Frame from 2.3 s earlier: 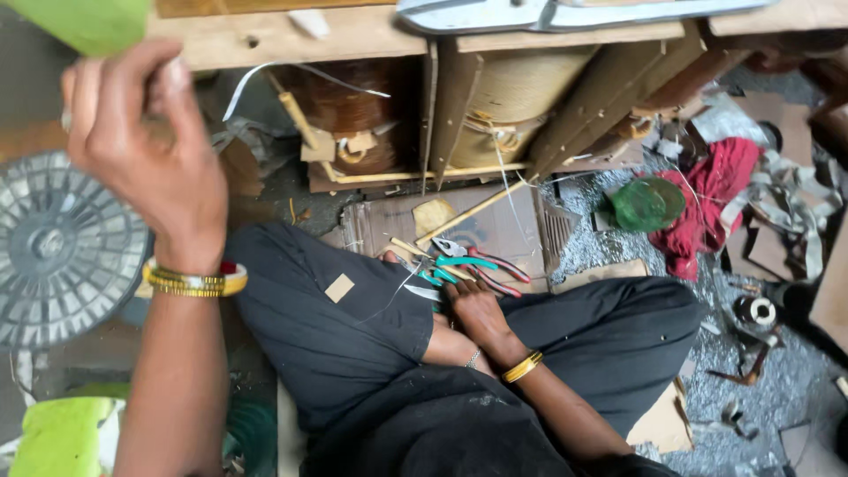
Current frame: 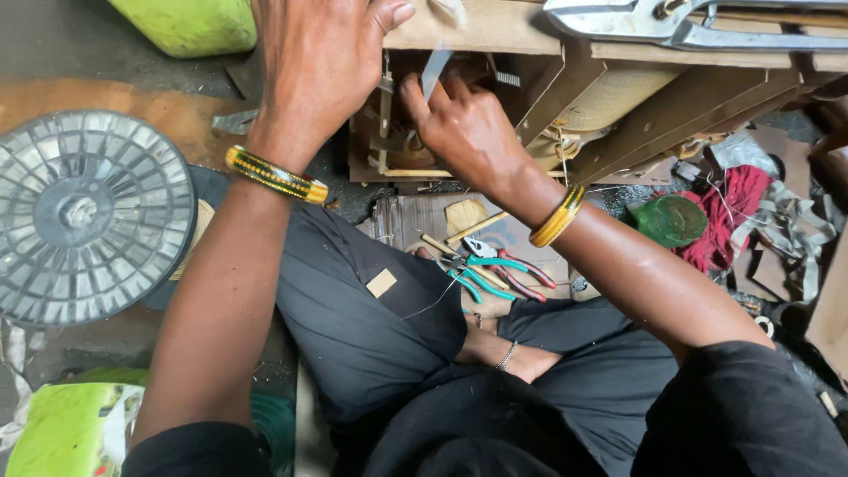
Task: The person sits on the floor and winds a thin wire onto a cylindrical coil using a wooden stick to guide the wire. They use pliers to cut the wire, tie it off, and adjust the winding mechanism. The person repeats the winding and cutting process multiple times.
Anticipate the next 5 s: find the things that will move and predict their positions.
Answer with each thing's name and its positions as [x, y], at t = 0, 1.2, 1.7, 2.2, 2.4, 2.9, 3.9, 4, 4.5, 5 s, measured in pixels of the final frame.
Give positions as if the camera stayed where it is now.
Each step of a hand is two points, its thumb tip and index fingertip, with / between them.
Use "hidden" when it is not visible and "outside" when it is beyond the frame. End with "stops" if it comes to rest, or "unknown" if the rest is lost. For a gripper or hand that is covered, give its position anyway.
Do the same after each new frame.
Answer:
teal-handled wire cutters: [485, 272] [485, 272] [474, 268] [481, 280] [476, 319] [451, 297] [512, 291] [513, 290] [512, 286] [504, 286]
steel knife blade: [433, 73] [509, 256] [521, 252] stops
thin coil lead wire: hidden [470, 78] [403, 201] [410, 201] [419, 205] [433, 187] [491, 149] [459, 124] [431, 142] [394, 151]
left hand: [400, 6]/outside [475, 123]/[467, 90] [364, 281]/[353, 253] [384, 293]/[394, 278] [394, 297]/[405, 290] [408, 308]/[414, 310] [476, 210]/[446, 157] [460, 186]/[433, 151] [427, 183]/[403, 167] [367, 174]/[360, 185]
right hand: [439, 106]/[424, 76] [525, 267]/[521, 255] [494, 286]/[485, 253] [483, 302]/[489, 272] [471, 337]/[471, 329] [437, 317]/[443, 298] [501, 303]/[499, 303] [500, 299]/[497, 302] [497, 293]/[496, 301] [491, 280]/[495, 265]

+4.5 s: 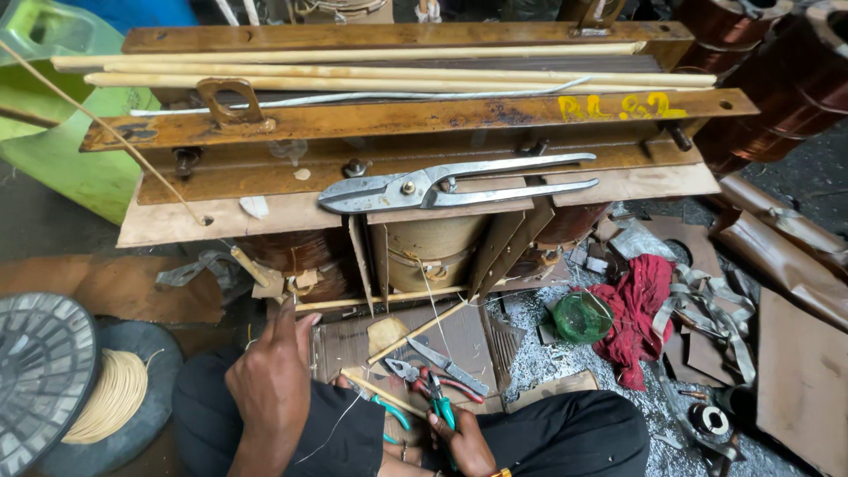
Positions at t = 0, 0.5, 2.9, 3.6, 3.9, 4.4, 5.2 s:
teal-handled wire cutters: [440, 403] [438, 403] [439, 404] [441, 405] [442, 407] [445, 412] [427, 427]
thin coil lead wire: [293, 289] [272, 298] [288, 302] stops
long white insulating sleeve: [358, 98] [358, 98] [297, 96] [343, 85] [327, 84] [337, 82] outside
left hand: [309, 320]/[289, 308] [261, 316]/[259, 326] [532, 54]/[536, 61] [567, 39]/[564, 42] [526, 64]/[540, 61] [510, 48]/[523, 43] [370, 434]/[387, 391]
right hand: [427, 413]/[429, 421] [423, 398]/[430, 381] [417, 400]/[414, 397] [426, 407]/[425, 407] [423, 406]/[421, 407] [423, 402]/[422, 405] [426, 440]/[417, 422]

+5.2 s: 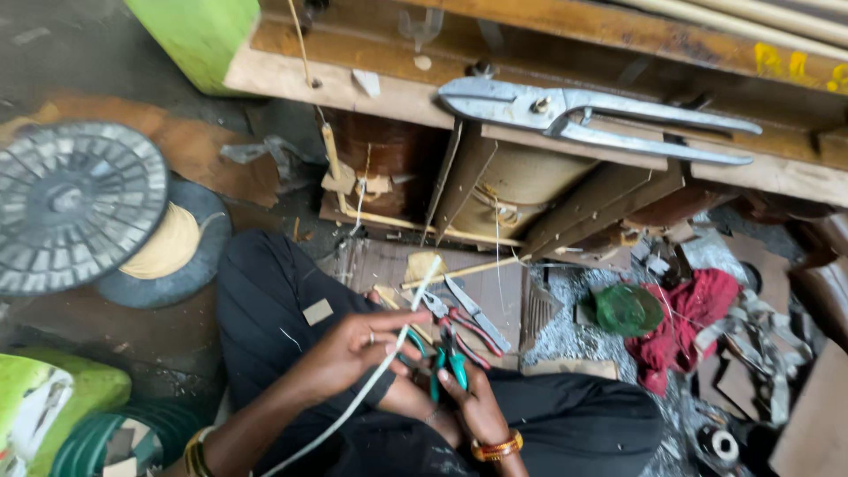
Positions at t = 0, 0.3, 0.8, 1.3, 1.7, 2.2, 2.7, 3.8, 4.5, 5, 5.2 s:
teal-handled wire cutters: [449, 362] [435, 363] [436, 364] [437, 356] [452, 341] stops
thin coil lead wire: [362, 196] [362, 196] [362, 196] [362, 196] [362, 196] [382, 211] [375, 210] [385, 210] [389, 206] stops
long white insulating sleeve: [364, 391] [356, 394] [373, 397] [358, 402] [392, 376] [286, 392] stops
short white sleeve piece: hidden hidden hidden [437, 288] [438, 319] [403, 340] [372, 334] [381, 319] [384, 274] stops
left hand: [400, 350]/[425, 317] [399, 345]/[429, 310] [411, 361]/[449, 325] [413, 374]/[434, 313] [395, 386]/[432, 359] [383, 243]/[387, 250] [380, 237]/[385, 249] [389, 237]/[391, 238] [385, 245]/[397, 243] [395, 241]/[405, 240] [386, 247]/[400, 240]
right hand: [441, 374]/[435, 355] [429, 381]/[432, 360] [431, 387]/[422, 363] [436, 378]/[443, 360] [443, 319]/[436, 312] [400, 318]/[404, 307] [376, 315]/[373, 300] [384, 288]/[397, 276] [392, 253]/[409, 249] [394, 255]/[413, 250] [398, 250]/[415, 246]

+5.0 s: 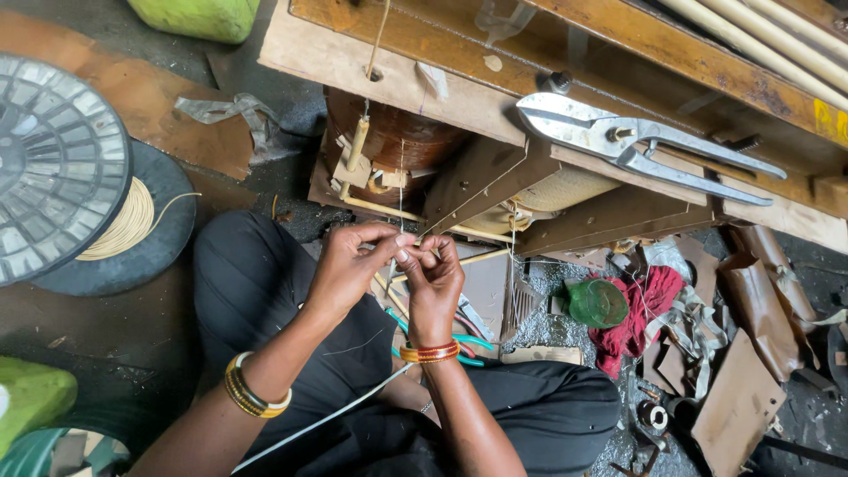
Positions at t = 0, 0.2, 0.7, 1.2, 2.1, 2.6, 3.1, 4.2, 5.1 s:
thin coil lead wire: [401, 201] [402, 200] [403, 199] [400, 206] [402, 238] [394, 233] [389, 231] [369, 118] [383, 119]
short white sleeve piece: [392, 272] [395, 268] [403, 253] [398, 266] [402, 218] [398, 182] [400, 183] hidden hidden
left hand: [405, 239]/[414, 237] [397, 246]/[409, 237] [402, 229]/[411, 224] [407, 232]/[407, 229] [414, 225]/[401, 225] [401, 213]/[399, 215] [381, 248]/[390, 241] [336, 106]/[336, 97] [369, 117]/[372, 114]
right hand: [400, 251]/[421, 247] [406, 247]/[424, 243] [394, 261]/[395, 250] [405, 271]/[392, 263] [395, 300]/[395, 314] [387, 302]/[390, 318] [409, 284]/[399, 278] [390, 145]/[389, 116] [387, 139]/[388, 121]

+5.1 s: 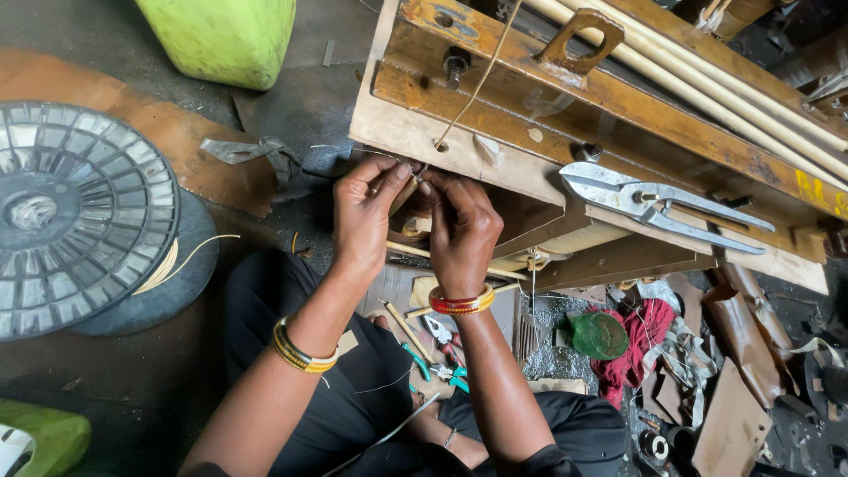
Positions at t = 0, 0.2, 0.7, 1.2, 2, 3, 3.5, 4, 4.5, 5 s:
thin coil lead wire: [419, 171] [418, 172] [419, 175] [422, 177] [426, 175] [438, 186] [423, 196] [419, 181] [416, 180] [410, 179]
left hand: [407, 169]/[409, 166] [404, 167]/[411, 164] [409, 170]/[408, 164] [416, 187]/[414, 172] [417, 186]/[416, 169] [421, 186]/[416, 171] [420, 190]/[416, 176] [410, 185]/[410, 171] [406, 171]/[410, 170] [405, 167]/[405, 166]
right hand: [427, 191]/[429, 176] [427, 187]/[430, 175] [427, 190]/[433, 182] [440, 188]/[439, 179] [430, 191]/[436, 174] [458, 203]/[459, 195] [427, 228]/[428, 222] [427, 203]/[436, 181] [421, 196]/[425, 178] [419, 197]/[423, 177]

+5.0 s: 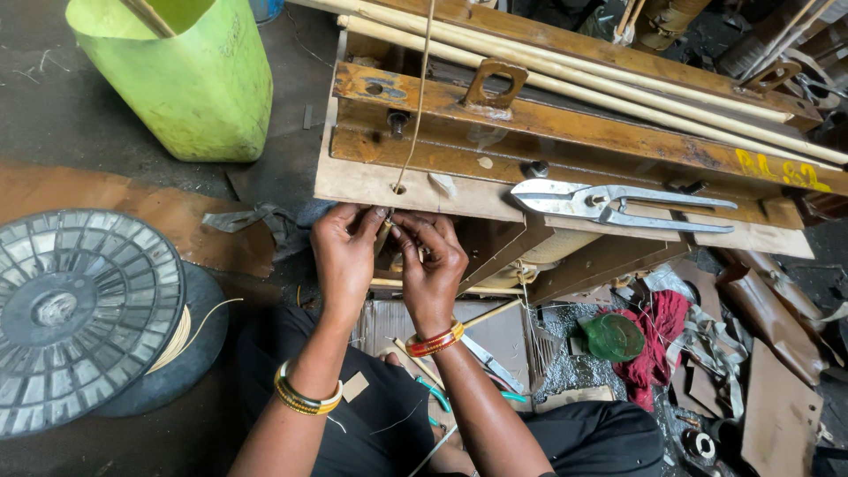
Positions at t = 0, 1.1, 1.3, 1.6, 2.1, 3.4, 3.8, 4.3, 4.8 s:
left hand: [383, 209]/[383, 208] [383, 231]/[384, 215] [386, 226]/[381, 216] [385, 225]/[369, 214] [380, 231]/[364, 212] [382, 232]/[377, 218] [379, 231]/[377, 222] stops
right hand: [399, 234]/[399, 216] [398, 214]/[394, 227] [403, 220]/[400, 224] [404, 228]/[404, 234] [394, 238]/[397, 245] [390, 236]/[398, 218] [395, 233]/[395, 219] [394, 232]/[393, 222] [387, 231]/[390, 222]

